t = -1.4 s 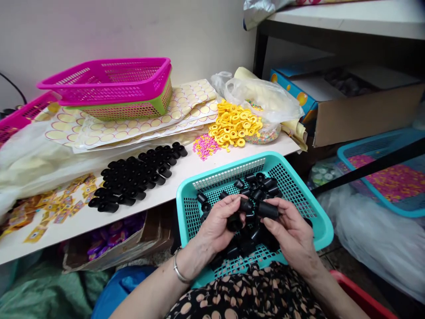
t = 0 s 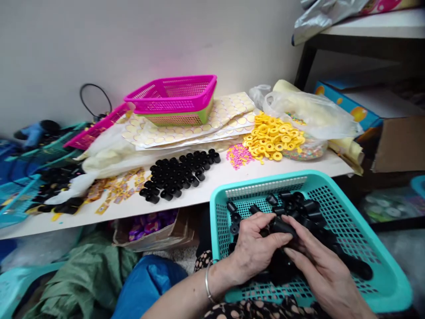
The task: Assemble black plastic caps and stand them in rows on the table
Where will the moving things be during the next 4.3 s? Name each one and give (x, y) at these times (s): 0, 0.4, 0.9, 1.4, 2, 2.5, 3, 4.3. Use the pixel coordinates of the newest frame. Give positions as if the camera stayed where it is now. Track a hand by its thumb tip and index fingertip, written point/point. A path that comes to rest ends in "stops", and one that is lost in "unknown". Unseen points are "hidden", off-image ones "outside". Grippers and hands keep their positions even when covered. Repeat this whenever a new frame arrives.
black plastic cap: (282, 227) (215, 160) hidden hidden hidden hidden hidden hidden
black plastic cap: hidden hidden hidden (288, 216) (295, 214) (294, 216) (261, 204) (211, 174)
black plastic insert: hidden hidden hidden (253, 208) (265, 214) (274, 220) hidden hidden
left hand: (289, 234)/(288, 228) (216, 170)/(216, 170) (235, 165)/(229, 169) (257, 198)/(258, 203) (270, 202)/(272, 206) (281, 209)/(281, 216) (275, 208)/(268, 200) (217, 179)/(214, 169)
right hand: (289, 248)/(288, 218) (301, 233)/(295, 218) (277, 220)/(277, 224) (289, 225)/(284, 206) (295, 222)/(295, 203) (291, 224)/(301, 210) (285, 232)/(284, 201) (297, 233)/(292, 217)

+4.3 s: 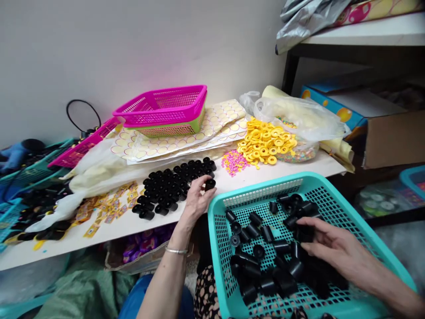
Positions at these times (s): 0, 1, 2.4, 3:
black plastic cap: (305, 233) (315, 238) (317, 237) (318, 242)
left hand: (215, 189)/(212, 179) (234, 190)/(237, 190) (303, 216)/(291, 214) (308, 221)/(294, 217)
right hand: (302, 241)/(296, 223) (316, 246)/(312, 233) (315, 250)/(323, 233) (318, 252)/(322, 239)

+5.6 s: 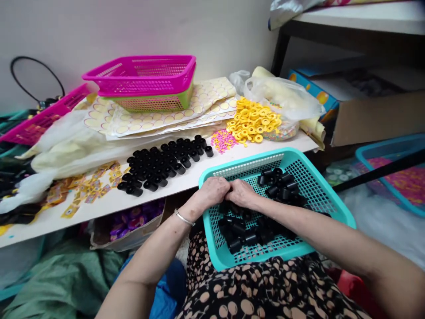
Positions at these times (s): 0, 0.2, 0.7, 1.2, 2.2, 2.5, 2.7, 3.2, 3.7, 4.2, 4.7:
black plastic cap: (209, 152) (209, 152) (209, 152) (209, 152) (209, 152) (209, 152) (209, 152) (209, 152) (209, 152) (206, 154) (196, 155)
black plastic cap: hidden (241, 186) (248, 184) (249, 188) (253, 188) (258, 187) (260, 187) (246, 186) (193, 163) hidden hidden
black plastic insert: hidden (226, 183) (232, 178) (231, 180) (233, 184) (238, 186) (240, 187) hidden hidden hidden hidden
left hand: (222, 193)/(224, 194) (230, 189)/(231, 186) (236, 177)/(232, 175) (237, 180)/(233, 176) (237, 183)/(233, 179) (242, 185)/(240, 181) (244, 185)/(241, 181) (244, 187)/(249, 182) (199, 167)/(199, 162) (194, 169)/(196, 159) (185, 170)/(189, 160)
right hand: (228, 196)/(227, 195) (240, 185)/(238, 185) (250, 191)/(246, 182) (254, 194)/(249, 183) (252, 193)/(254, 180) (257, 190)/(263, 178) (258, 191)/(265, 178) (247, 198)/(250, 174) (247, 166)/(246, 164) (206, 164)/(203, 145) (196, 164)/(193, 147)

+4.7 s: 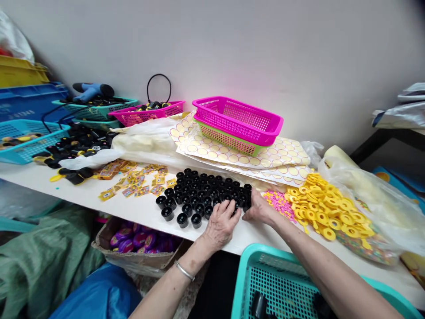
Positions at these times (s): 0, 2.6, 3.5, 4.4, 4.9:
black plastic cap: hidden outside outside outside (308, 291)
left hand: (233, 220)/(241, 210) outside outside outside (325, 312)/(307, 285)
right hand: (244, 216)/(247, 194) outside outside outside outside/(341, 309)

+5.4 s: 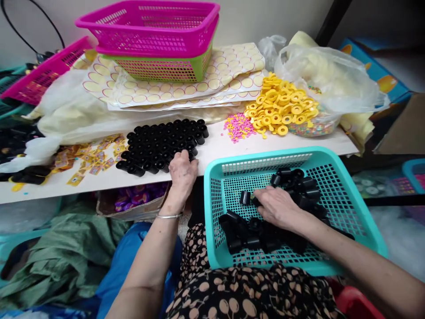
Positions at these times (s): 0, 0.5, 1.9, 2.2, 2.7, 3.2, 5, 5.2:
black plastic cap: (256, 200) (308, 206) (423, 245) outside outside outside (302, 184) (240, 130)
left hand: (194, 162)/(189, 159) (264, 225)/(267, 233) (293, 217)/(296, 218) (302, 230)/(309, 226) (305, 208)/(322, 212) (319, 206)/(320, 211) (316, 191)/(310, 187) (244, 139)/(241, 135)
right hand: (263, 205)/(258, 204) (308, 214)/(306, 197) (400, 253)/(405, 235) (407, 258)/(409, 240) (404, 247)/(415, 236) (410, 256)/(412, 235) unknown

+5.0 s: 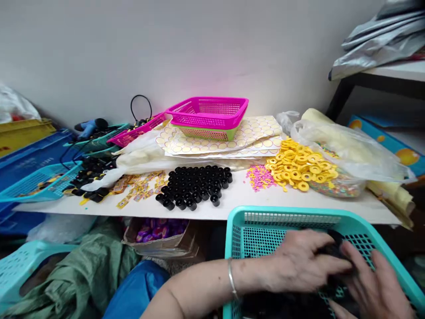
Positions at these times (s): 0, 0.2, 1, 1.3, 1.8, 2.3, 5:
black plastic cap: (330, 252) (266, 185) (246, 171) (246, 171) (246, 171) (246, 171) hidden
black plastic insert: hidden hidden hidden hidden (302, 239) (310, 246) hidden
left hand: (351, 265)/(345, 258) (270, 192)/(266, 187) unknown

